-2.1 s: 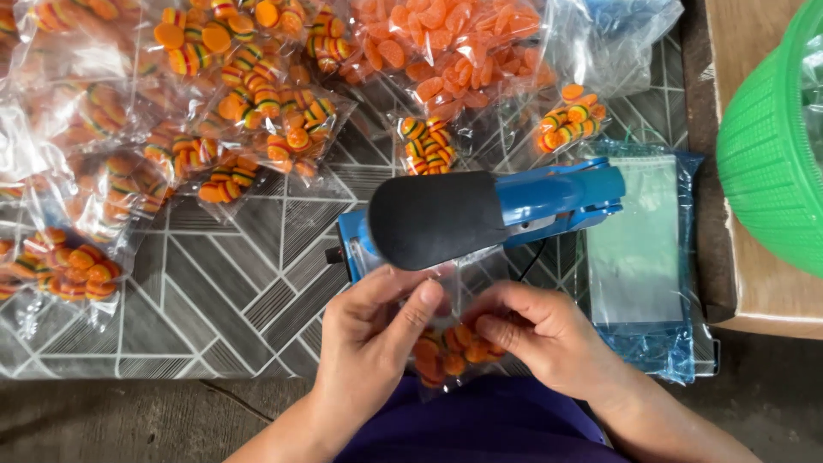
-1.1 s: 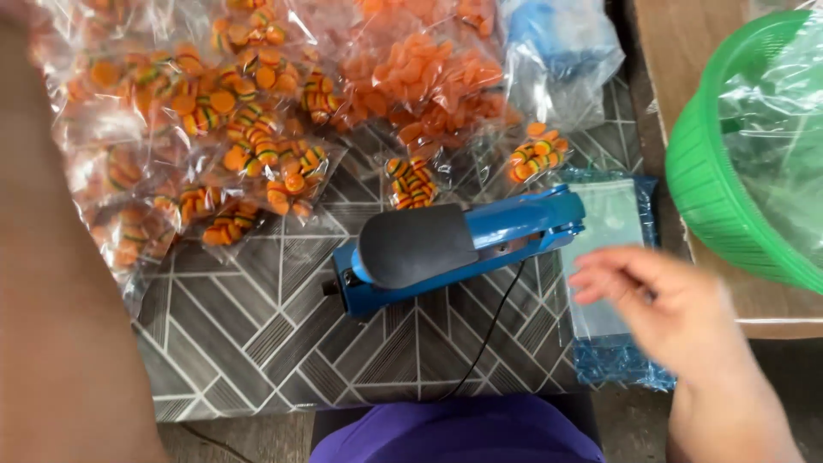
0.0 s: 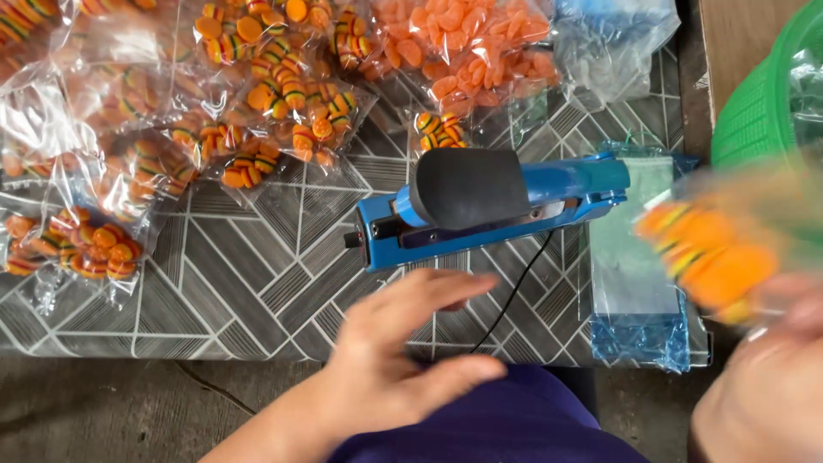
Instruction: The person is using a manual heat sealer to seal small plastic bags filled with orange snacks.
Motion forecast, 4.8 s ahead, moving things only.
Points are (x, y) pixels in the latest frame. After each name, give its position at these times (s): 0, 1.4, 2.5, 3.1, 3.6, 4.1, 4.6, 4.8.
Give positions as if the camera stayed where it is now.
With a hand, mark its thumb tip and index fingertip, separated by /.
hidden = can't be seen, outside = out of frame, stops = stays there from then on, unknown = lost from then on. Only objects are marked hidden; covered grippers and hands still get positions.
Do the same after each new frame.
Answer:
small clear bag of burger-shaped gummies: (714, 251) (462, 318) (465, 272) (478, 281) (468, 281) (487, 282) stops
blue heat sealer with black handle: (492, 208) (492, 208) (492, 208) (492, 208) (492, 208) (492, 208) (478, 212) (476, 214)
left hand: (497, 373)/(488, 283) (449, 331)/(490, 325) (487, 276)/(501, 287) (484, 284)/(500, 264) (488, 295)/(494, 275) (488, 284)/(502, 260) stops
right hand: outside/(800, 330) (478, 301)/(491, 301) (467, 390)/(419, 295) (454, 285)/(404, 214) (450, 281)/(417, 232) (521, 96)/(465, 79) (457, 113)/(424, 110) (449, 119)/(424, 114)

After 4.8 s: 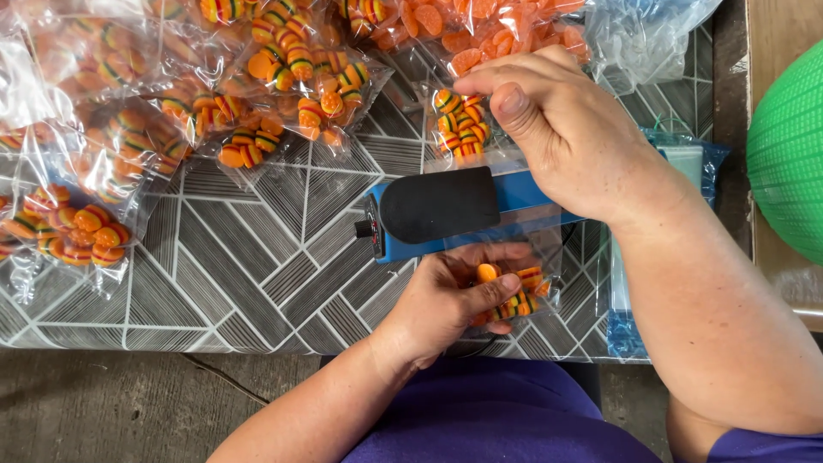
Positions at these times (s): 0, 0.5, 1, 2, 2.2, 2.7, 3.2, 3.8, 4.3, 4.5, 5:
right hand: (501, 96)/(459, 87) (478, 101)/(459, 98) (468, 113)/(453, 97) (472, 114)/(466, 96) (471, 112)/(466, 97) (630, 107)/(628, 64) (536, 273)/(496, 215) (532, 262)/(500, 218) (585, 244)/(556, 196) (583, 256)/(553, 217) (585, 246)/(566, 213)

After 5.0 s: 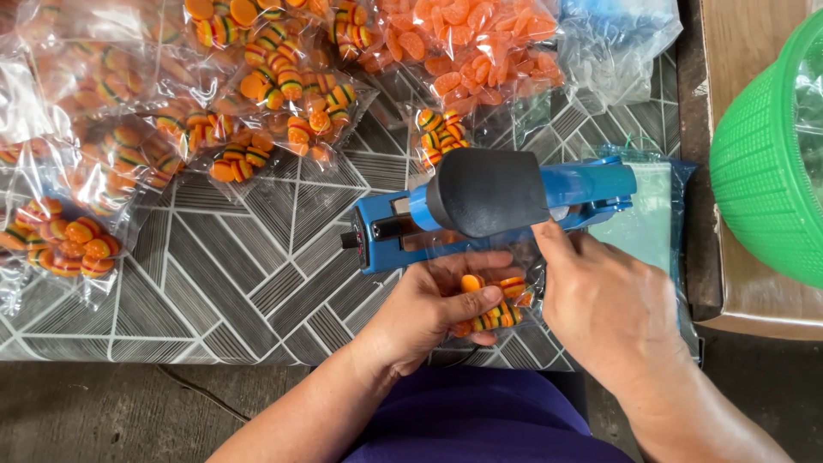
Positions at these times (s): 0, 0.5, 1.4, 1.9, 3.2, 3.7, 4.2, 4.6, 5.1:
small clear bag of burger-shaped gummies: (491, 291) (469, 291) (457, 301) (496, 295) (507, 305) stops
left hand: (498, 296)/(511, 259) (496, 301)/(495, 285) (495, 304)/(502, 282) (501, 303)/(509, 266) (470, 294)/(469, 235) (471, 299)/(472, 262) (475, 293)/(480, 252) (475, 289)/(478, 244) (477, 295)/(479, 245)
right hand: (560, 255)/(542, 224) (475, 329)/(450, 234) (473, 286)/(444, 233) (585, 257)/(584, 243) (543, 270)/(524, 275) (545, 259)/(508, 256) (531, 256)/(522, 259) (532, 254)/(534, 262) (538, 252)/(535, 242)

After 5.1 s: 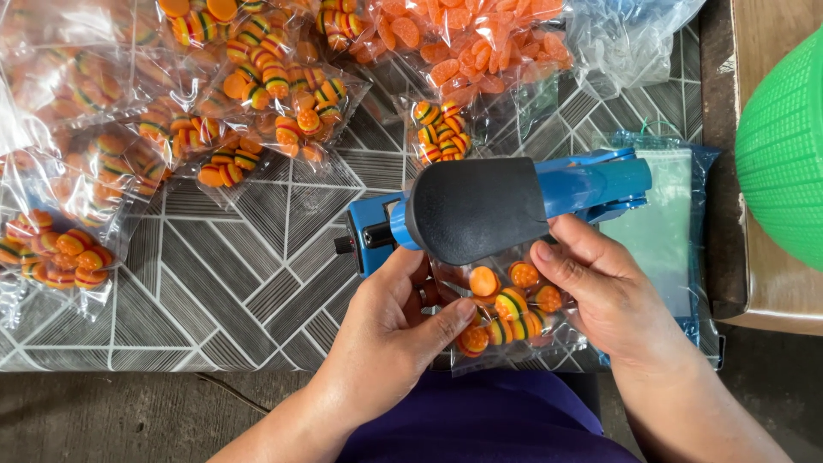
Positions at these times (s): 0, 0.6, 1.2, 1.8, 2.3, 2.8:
small clear bag of burger-shaped gummies: (507, 304) (466, 326) (465, 305) hidden hidden hidden
blue heat sealer with black handle: (498, 208) (498, 208) (498, 208) (498, 208) (469, 212) (445, 214)
left hand: (471, 303)/(474, 249) (453, 289)/(472, 275) (452, 344)/(457, 352) outside unknown
right hand: (541, 250)/(538, 238) (502, 314)/(473, 280) (510, 314)/(496, 294) (563, 325)/(535, 326) (702, 254)/(701, 225) (718, 172)/(622, 141)

